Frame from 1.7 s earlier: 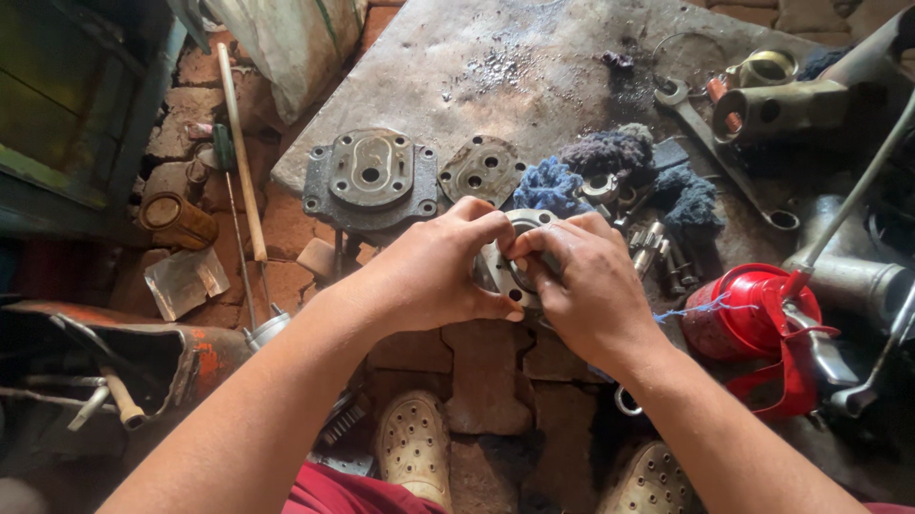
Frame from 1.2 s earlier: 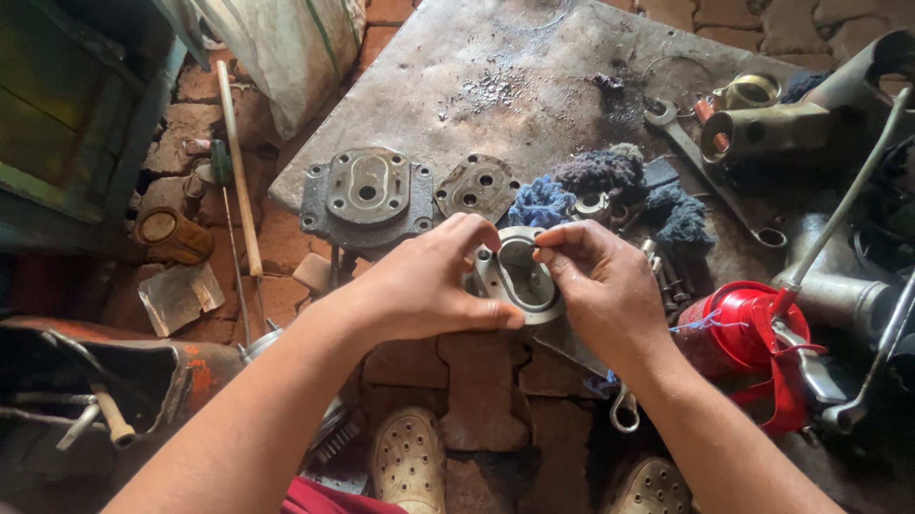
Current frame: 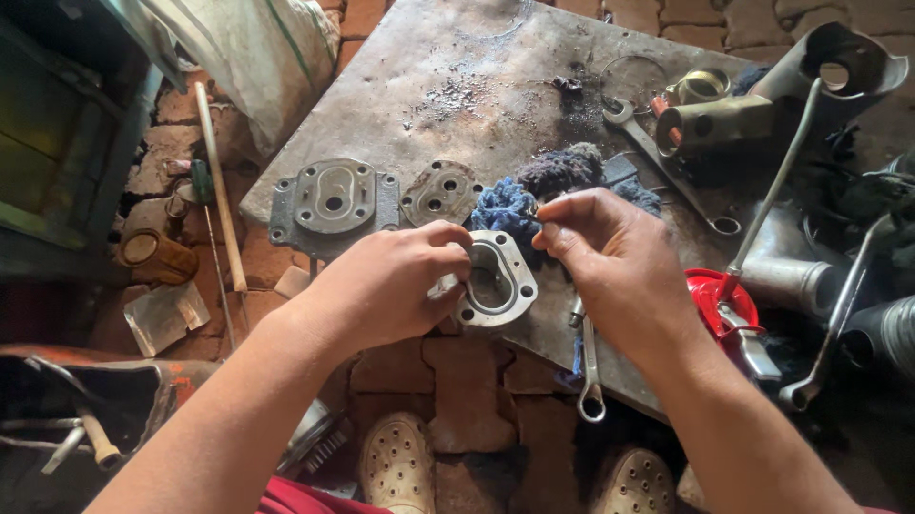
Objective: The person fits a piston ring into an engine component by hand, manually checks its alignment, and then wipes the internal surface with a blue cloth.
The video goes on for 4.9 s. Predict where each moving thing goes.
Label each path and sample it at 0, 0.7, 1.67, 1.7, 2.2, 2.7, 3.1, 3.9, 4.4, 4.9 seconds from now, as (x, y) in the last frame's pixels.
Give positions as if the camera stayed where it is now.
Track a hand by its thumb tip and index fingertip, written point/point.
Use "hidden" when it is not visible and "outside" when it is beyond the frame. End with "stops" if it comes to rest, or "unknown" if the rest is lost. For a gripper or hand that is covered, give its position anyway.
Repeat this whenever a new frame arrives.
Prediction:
left hand: (460, 296)/(466, 280) (473, 344)/(472, 226) (477, 342)/(471, 221) (477, 342)/(471, 221) (476, 341)/(479, 260) (474, 342)/(468, 275) (474, 346)/(474, 276) (477, 350)/(476, 276) (478, 351)/(479, 280) (479, 349)/(471, 284)
right hand: (548, 233)/(541, 221) (497, 279)/(496, 270) (490, 282)/(487, 275) (489, 282)/(487, 275) (496, 271)/(499, 259) (500, 267)/(502, 260) (501, 266)/(501, 258) (519, 254)/(517, 252) (498, 257)/(495, 251) (521, 252)/(521, 249)

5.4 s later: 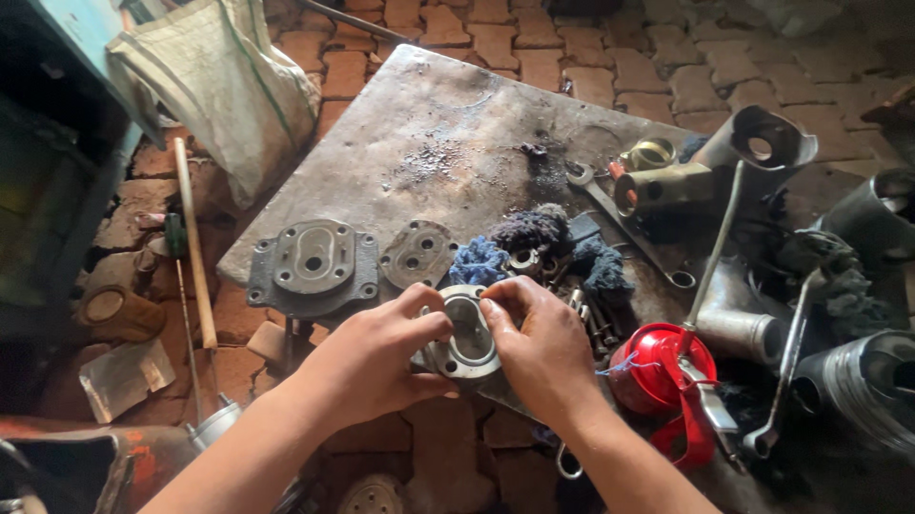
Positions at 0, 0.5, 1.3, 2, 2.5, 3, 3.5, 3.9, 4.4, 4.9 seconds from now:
silver metal housing with oval bore: (463, 333) (468, 334) (473, 335) (491, 332) (476, 331) stops
thin dark sealing ring: (469, 330) (471, 333) (472, 332) (491, 332) (476, 331) stops
left hand: (448, 395)/(455, 334) (456, 398)/(468, 337) (452, 342)/(445, 300) (479, 387)/(510, 281) (500, 372)/(430, 265) (498, 378)/(421, 266) (501, 377)/(415, 261) (501, 373)/(416, 261) (498, 376)/(419, 263) (505, 381)/(425, 261)
right hand: (486, 302)/(488, 300) (490, 298)/(490, 294) (518, 299)/(517, 297) (511, 316)/(514, 306) (484, 336)/(488, 328) (474, 335)/(473, 326) (471, 328)/(472, 318) stops

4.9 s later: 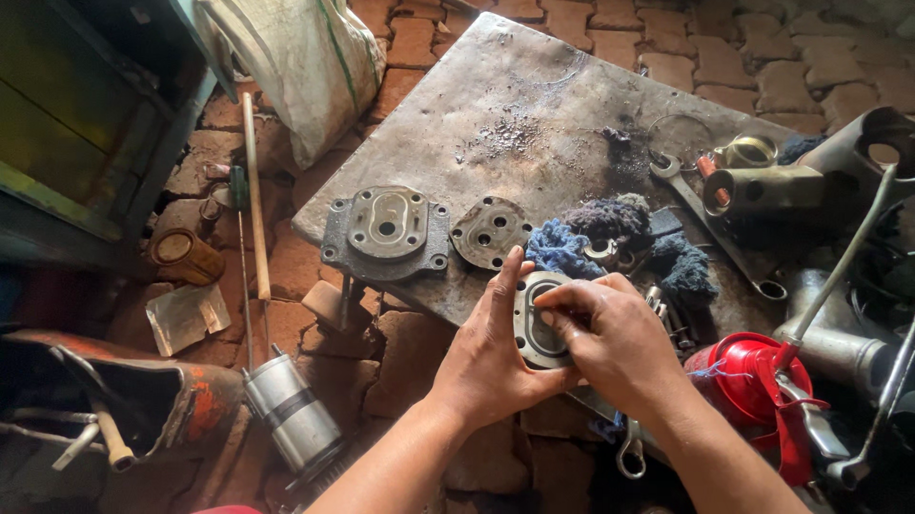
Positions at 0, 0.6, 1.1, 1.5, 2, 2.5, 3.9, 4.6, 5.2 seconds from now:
left hand: (577, 376)/(509, 243) (573, 372)/(512, 243) (571, 372)/(511, 241) (568, 372)/(501, 239) (556, 371)/(498, 237) (559, 368)/(526, 284) (560, 370)/(507, 295) (561, 372)/(515, 279) (563, 371)/(514, 275)
right hand: (547, 321)/(542, 303) (545, 316)/(542, 303) (542, 312)/(539, 299) (544, 311)/(541, 298) (540, 305)/(539, 295) (538, 304)/(538, 294) (548, 304)/(542, 293) (558, 286)/(559, 278) (564, 271)/(558, 269)

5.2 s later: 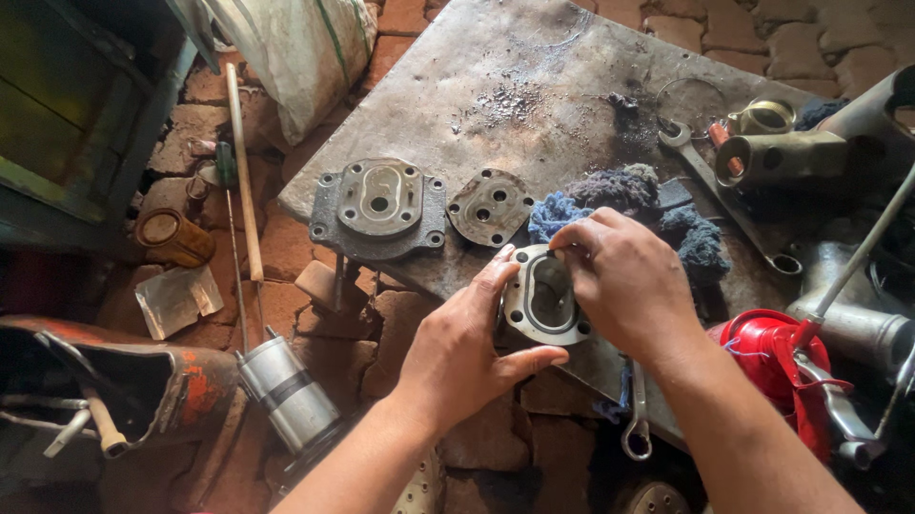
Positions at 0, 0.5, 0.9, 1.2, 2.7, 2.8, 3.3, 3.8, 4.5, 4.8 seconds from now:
left hand: (563, 359)/(510, 257) (558, 353)/(510, 254) (558, 350)/(510, 253) (559, 350)/(510, 250) (578, 353)/(538, 238) (581, 354)/(543, 242) (578, 351)/(544, 241) stops

